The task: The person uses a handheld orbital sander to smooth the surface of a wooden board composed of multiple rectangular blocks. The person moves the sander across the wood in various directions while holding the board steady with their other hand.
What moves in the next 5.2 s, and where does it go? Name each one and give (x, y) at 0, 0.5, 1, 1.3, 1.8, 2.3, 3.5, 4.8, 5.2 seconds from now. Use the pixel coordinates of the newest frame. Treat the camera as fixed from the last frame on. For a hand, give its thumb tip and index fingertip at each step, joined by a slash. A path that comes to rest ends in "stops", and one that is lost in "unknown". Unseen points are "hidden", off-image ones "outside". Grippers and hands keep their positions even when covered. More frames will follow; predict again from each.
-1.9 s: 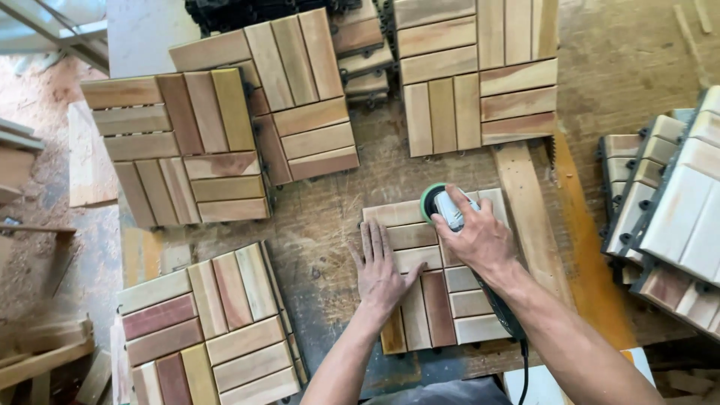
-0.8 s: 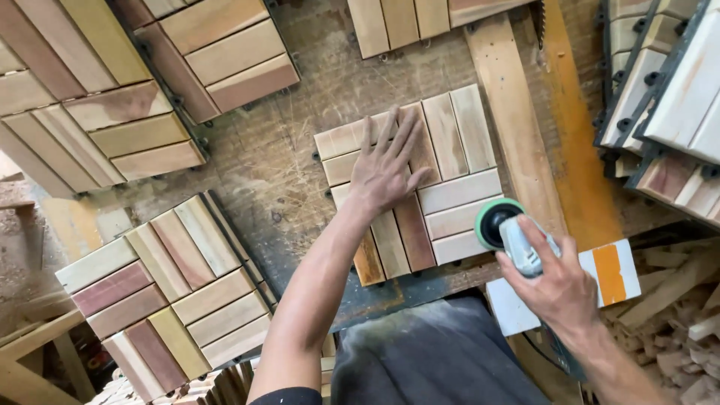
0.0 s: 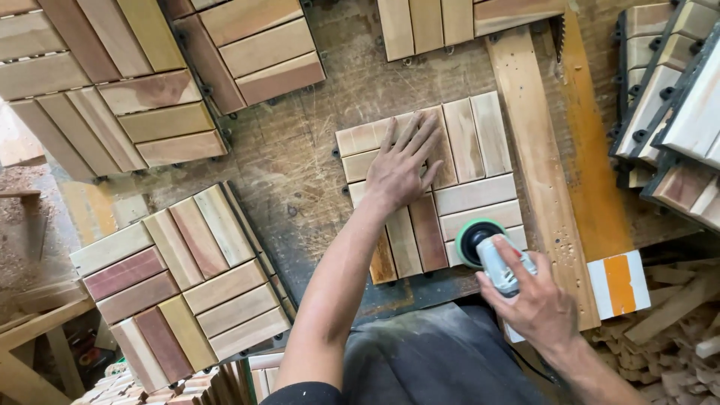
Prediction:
orbital sander with green pad: (498, 263) (529, 188) (510, 109) (446, 109) (368, 134) (359, 167) (406, 187) (403, 205) (444, 249)
left hand: (442, 161)/(441, 127) (449, 211)/(433, 167) (423, 220)/(380, 181) (429, 248)/(396, 206) (405, 254)/(360, 222) (385, 253)/(364, 232) (351, 158)/(349, 137) (350, 156)/(343, 142) (376, 171)/(348, 146)
right hand: (482, 285)/(500, 240) (507, 203)/(531, 161) (488, 117)/(512, 75) (428, 124)/(443, 77) (352, 148)/(356, 105) (347, 185)/(346, 143) (398, 202)/(396, 167) (399, 227)/(388, 188) (441, 276)/(429, 238)

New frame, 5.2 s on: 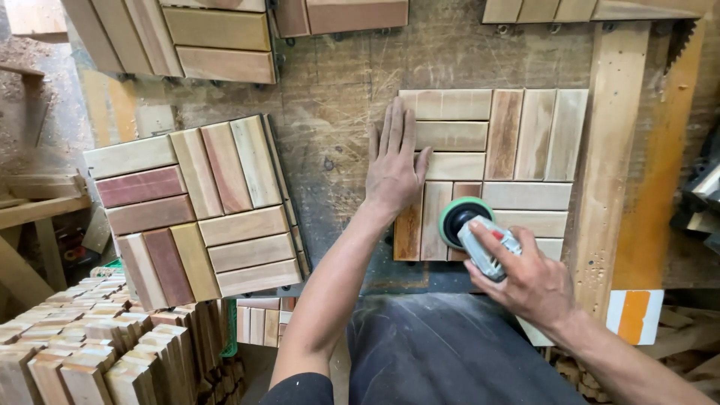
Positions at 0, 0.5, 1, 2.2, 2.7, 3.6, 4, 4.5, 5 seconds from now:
orbital sander with green pad: (484, 246) (488, 225) (528, 274) (592, 242) (566, 218) (570, 218) (590, 216) (609, 162) (617, 105)
left hand: (433, 146)/(413, 111) (445, 150)/(417, 109) (442, 149)/(414, 108) (459, 168)/(440, 121) stops
right hand: (472, 271)/(472, 231) (471, 244)/(478, 207) (499, 290)/(530, 253) (567, 246)/(607, 220) (541, 221)/(578, 192) (544, 223)/(582, 191) (560, 220)/(604, 189) (578, 168)/(627, 134) (588, 104)/(638, 64)

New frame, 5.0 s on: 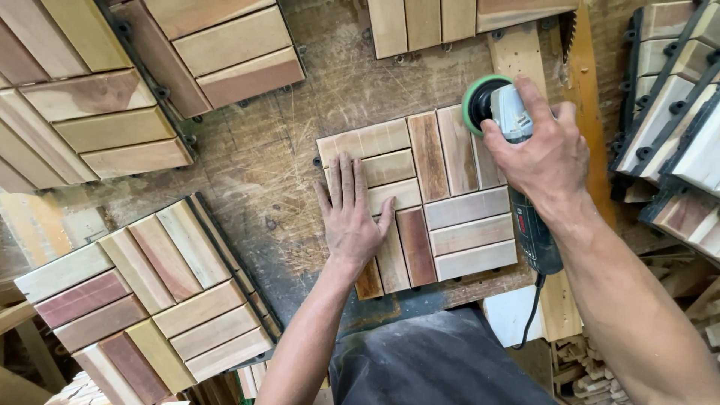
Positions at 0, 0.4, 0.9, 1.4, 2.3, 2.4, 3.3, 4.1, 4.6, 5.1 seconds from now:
orbital sander with green pad: (513, 116) (483, 112) (491, 191) (449, 196) (502, 110) (512, 113) (511, 237) (538, 262) (474, 299) (422, 318)
left hand: (394, 197)/(357, 159) (394, 197)/(357, 159) (392, 197)/(358, 160) (390, 195)/(358, 160) (439, 176)/(420, 125) (440, 172)/(423, 120) (435, 167)/(426, 123) (434, 165)/(427, 124) (431, 166)/(428, 126) (428, 179)/(428, 140)
right hand: (486, 122)/(521, 74) (460, 123)/(486, 75) (472, 204)/(490, 159) (431, 214)/(444, 168) (488, 113)/(503, 78) (495, 116)/(513, 77) (491, 244)/(517, 209) (511, 272)/(544, 239) (447, 315)/(480, 279) (400, 335)/(418, 303)

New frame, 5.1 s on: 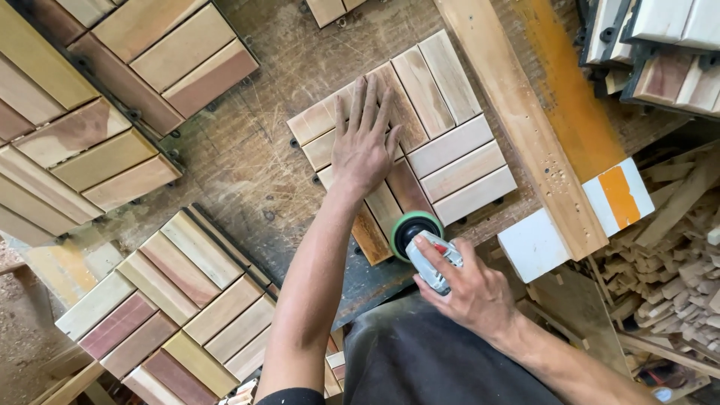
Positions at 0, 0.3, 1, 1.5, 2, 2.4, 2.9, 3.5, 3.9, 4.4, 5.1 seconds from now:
orbital sander with green pad: (432, 259) (464, 240) (470, 196) (383, 192) (348, 167) (370, 241) (402, 255) (319, 125) (381, 141) (429, 210) (374, 95)
left hand: (402, 126)/(390, 87) (403, 135)/(391, 98) (413, 248)/(391, 205) (387, 272)/(375, 252) (374, 283)/(370, 276) (346, 285)/(341, 281) (344, 289)/(333, 280) (349, 281)/(339, 273) (361, 246)/(346, 230) (356, 227)/(336, 210) (355, 229)/(335, 210)
right hand: (416, 283)/(421, 243) (449, 264)/(459, 221) (456, 208)/(468, 170) (374, 212)/(368, 173) (347, 186)/(326, 143) (373, 266)/(347, 232) (413, 284)/(376, 253) (317, 152)/(291, 98) (377, 170)/(361, 116) (433, 238)/(410, 202) (364, 119)/(354, 61)

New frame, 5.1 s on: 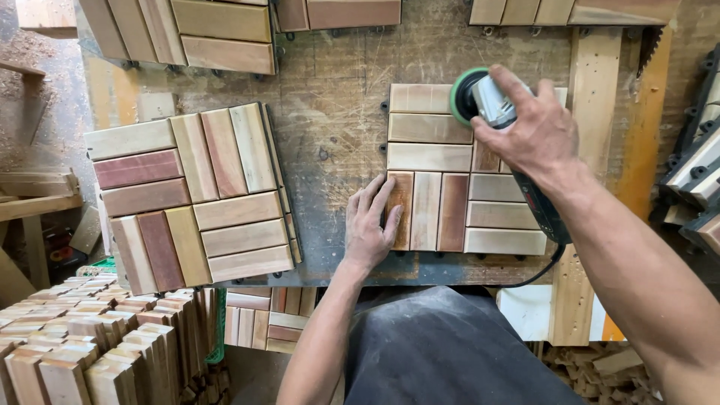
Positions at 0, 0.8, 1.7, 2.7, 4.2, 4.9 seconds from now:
orbital sander with green pad: (495, 104) (551, 189) (430, 93) (489, 128) (425, 135) (539, 95)
left hand: (398, 207)/(392, 181) (439, 210)/(413, 169) (456, 257)/(444, 204) (435, 211)/(425, 180) (398, 211)/(374, 179) (432, 208)/(417, 166)
right hand: (473, 119)/(496, 66) (528, 208)/(555, 159) (414, 113)/(428, 60) (469, 144)/(490, 95) (408, 156)/(415, 107) (515, 104)/(547, 55)

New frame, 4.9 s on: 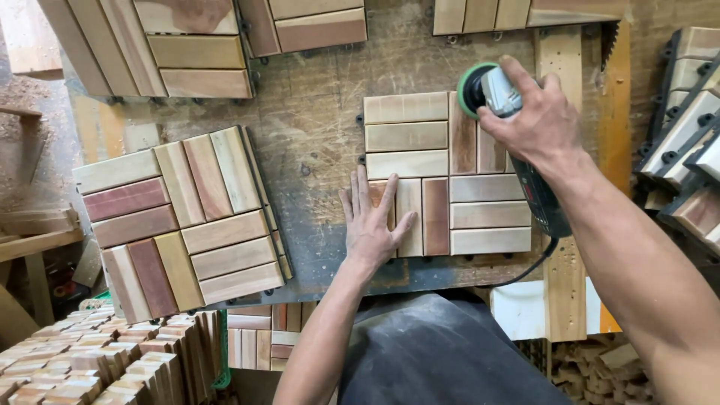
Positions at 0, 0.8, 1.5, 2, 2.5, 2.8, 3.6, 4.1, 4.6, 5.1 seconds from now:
orbital sander with green pad: (502, 96) (541, 234) (530, 97) (448, 107) (450, 105) (505, 101) (388, 111) (484, 112) (414, 115) (414, 110)
left hand: (414, 213)/(395, 174) (442, 206)/(414, 159) (436, 203)/(406, 161) (421, 186)/(387, 149) (393, 159)/(365, 129) (388, 116)/(372, 86) (345, 116)/(337, 89) (390, 135)/(359, 100) (393, 155)/(340, 120) (396, 172)/(351, 127)
right hand: (480, 106)/(504, 57) (519, 257)/(542, 208) (509, 115)/(537, 65) (431, 127)/(449, 77) (432, 127)/(459, 75) (480, 113)/(518, 67) (369, 136)/(378, 79) (463, 134)/(490, 77) (393, 140)/(410, 85) (396, 132)/(409, 76)

